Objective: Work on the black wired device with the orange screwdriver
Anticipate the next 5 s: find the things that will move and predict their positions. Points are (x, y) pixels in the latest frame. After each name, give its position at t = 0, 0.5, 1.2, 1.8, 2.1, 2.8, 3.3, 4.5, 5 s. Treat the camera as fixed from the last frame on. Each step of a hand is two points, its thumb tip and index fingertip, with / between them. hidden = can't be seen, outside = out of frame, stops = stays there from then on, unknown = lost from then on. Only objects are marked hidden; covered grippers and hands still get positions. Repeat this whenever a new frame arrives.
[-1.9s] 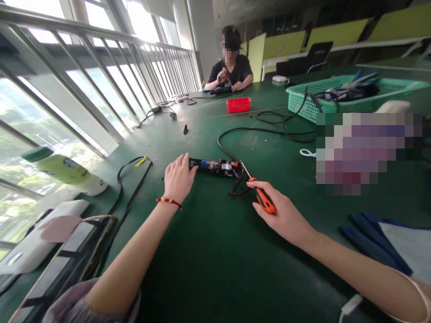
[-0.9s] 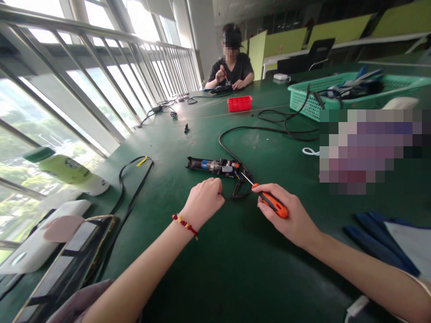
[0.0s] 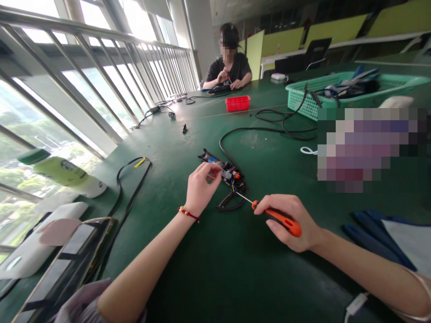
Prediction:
orange and black screwdriver: (271, 213) (269, 212) (268, 212) (266, 210) (265, 210) (272, 198) (266, 198) (274, 196) (273, 197)
black wired device: (222, 169) (223, 170) (223, 170) (223, 168) (223, 168) (222, 168) (221, 169) (221, 178) (221, 178)
left hand: (219, 174)/(221, 173) (218, 172)/(221, 173) (221, 174)/(223, 176) (223, 180)/(227, 177) (226, 181)/(230, 178) (229, 179)/(230, 179) (217, 178)/(220, 158) (230, 187)/(223, 169) (229, 187)/(223, 169)
right hand: (267, 223)/(261, 220) (264, 222)/(259, 218) (262, 223)/(257, 217) (259, 219)/(255, 214) (259, 219)/(255, 214) (270, 203)/(269, 199) (267, 208)/(263, 198) (275, 203)/(274, 195) (276, 202)/(275, 196)

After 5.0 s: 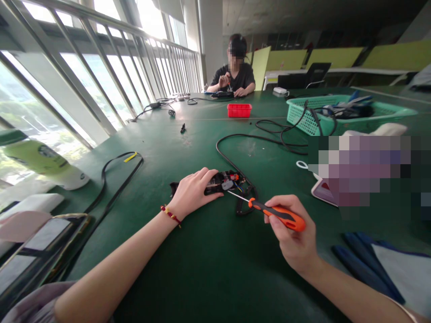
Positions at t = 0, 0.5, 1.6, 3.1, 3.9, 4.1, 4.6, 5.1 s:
orange and black screwdriver: (267, 210) (267, 209) (266, 213) (264, 205) (264, 218) (273, 208) (272, 208) (273, 211)
right hand: (269, 216)/(268, 210) (268, 217)/(268, 210) (264, 214)/(267, 204) (261, 216)/(270, 194) (262, 216)/(262, 223) (274, 205)/(271, 212) (270, 203)/(268, 208) (273, 207)/(270, 212)

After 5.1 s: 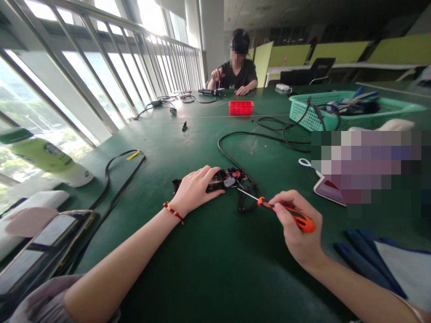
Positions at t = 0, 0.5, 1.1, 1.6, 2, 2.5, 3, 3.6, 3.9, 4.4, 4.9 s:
orange and black screwdriver: (275, 208) (273, 205) (275, 191) (272, 203) (273, 203) (273, 204) (272, 194) (271, 203) (274, 194) (247, 221) (245, 221)
black wired device: (215, 181) (216, 181) (215, 181) (216, 182) (216, 182) (215, 181) (216, 181) (216, 181) (216, 181) (212, 180) (146, 167)
left hand: (223, 191)/(219, 171) (223, 191)/(219, 171) (223, 191)/(219, 171) (223, 190)/(219, 171) (223, 191)/(219, 172) (223, 190)/(219, 171) (223, 191)/(219, 171) (223, 190)/(219, 171) (224, 190)/(219, 171) (211, 188)/(206, 181) (157, 174)/(141, 178)
right hand: (275, 204)/(272, 209) (270, 203)/(272, 202) (270, 202)/(287, 183) (268, 204)/(280, 184) (269, 203)/(283, 184) (268, 203)/(276, 189) (268, 204)/(281, 183) (266, 204)/(279, 183) (267, 205)/(284, 180) (245, 234)/(235, 222) (244, 234)/(233, 224)

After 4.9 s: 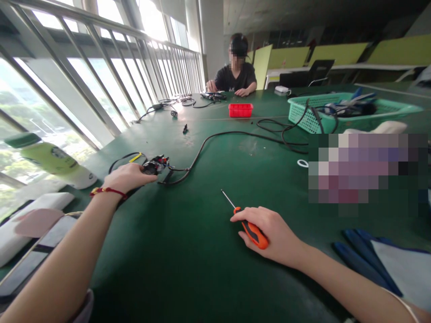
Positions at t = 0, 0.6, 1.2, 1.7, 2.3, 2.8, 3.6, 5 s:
orange and black screwdriver: (245, 222) (247, 221) (269, 194) (259, 197) (258, 199) (253, 204) stops
black wired device: (148, 170) (141, 166) (223, 188) (218, 177) stops
left hand: (159, 176)/(144, 180) (148, 172)/(133, 166) (221, 192)/(225, 181) (164, 172)/(170, 167) (192, 196)/(197, 200) (215, 191)/(217, 195) (218, 183)/(217, 185) (230, 187)/(229, 187)
right hand: (244, 234)/(233, 225) (245, 232)/(235, 222) (258, 205)/(258, 187) (254, 211)/(248, 192) (253, 212)/(246, 195) (246, 221)/(240, 202) stops

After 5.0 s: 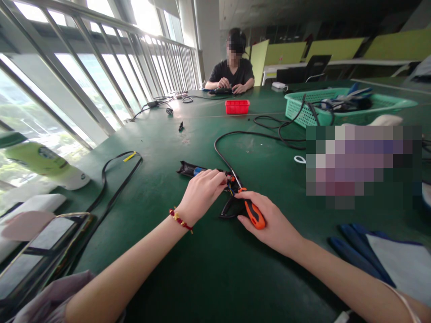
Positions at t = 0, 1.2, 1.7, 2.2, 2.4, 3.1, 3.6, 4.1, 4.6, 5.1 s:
orange and black screwdriver: (248, 202) (269, 204) (266, 205) (265, 207) (266, 206) (266, 207) (266, 207) (265, 205) (266, 200) (264, 200)
left hand: (226, 184)/(225, 185) (217, 183)/(214, 173) (217, 184)/(213, 174) (218, 185)/(213, 174) (218, 185)/(213, 174) (217, 185)/(213, 174) (218, 186)/(213, 175) (219, 185)/(214, 174) (214, 181)/(215, 173) (216, 184)/(214, 174)
right hand: (242, 218)/(236, 200) (266, 207)/(268, 208) (265, 206)/(268, 207) (262, 209)/(272, 190) (261, 207)/(268, 194) (259, 211)/(267, 188) (262, 211)/(268, 189) (260, 207)/(266, 190) (263, 202)/(269, 189) (260, 204)/(269, 188)

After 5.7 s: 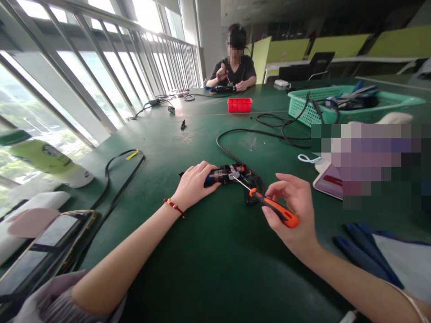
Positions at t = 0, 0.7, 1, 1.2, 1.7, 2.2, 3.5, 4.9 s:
orange and black screwdriver: (265, 201) (278, 192) (278, 194) (280, 194) (276, 193) (273, 197) stops
right hand: (263, 207)/(276, 182) (282, 192)/(285, 195) (283, 192)/(286, 195) (283, 193)/(286, 197) (280, 193)/(283, 195) (271, 198)/(275, 186) (268, 197)/(273, 185) (269, 195)/(274, 184)

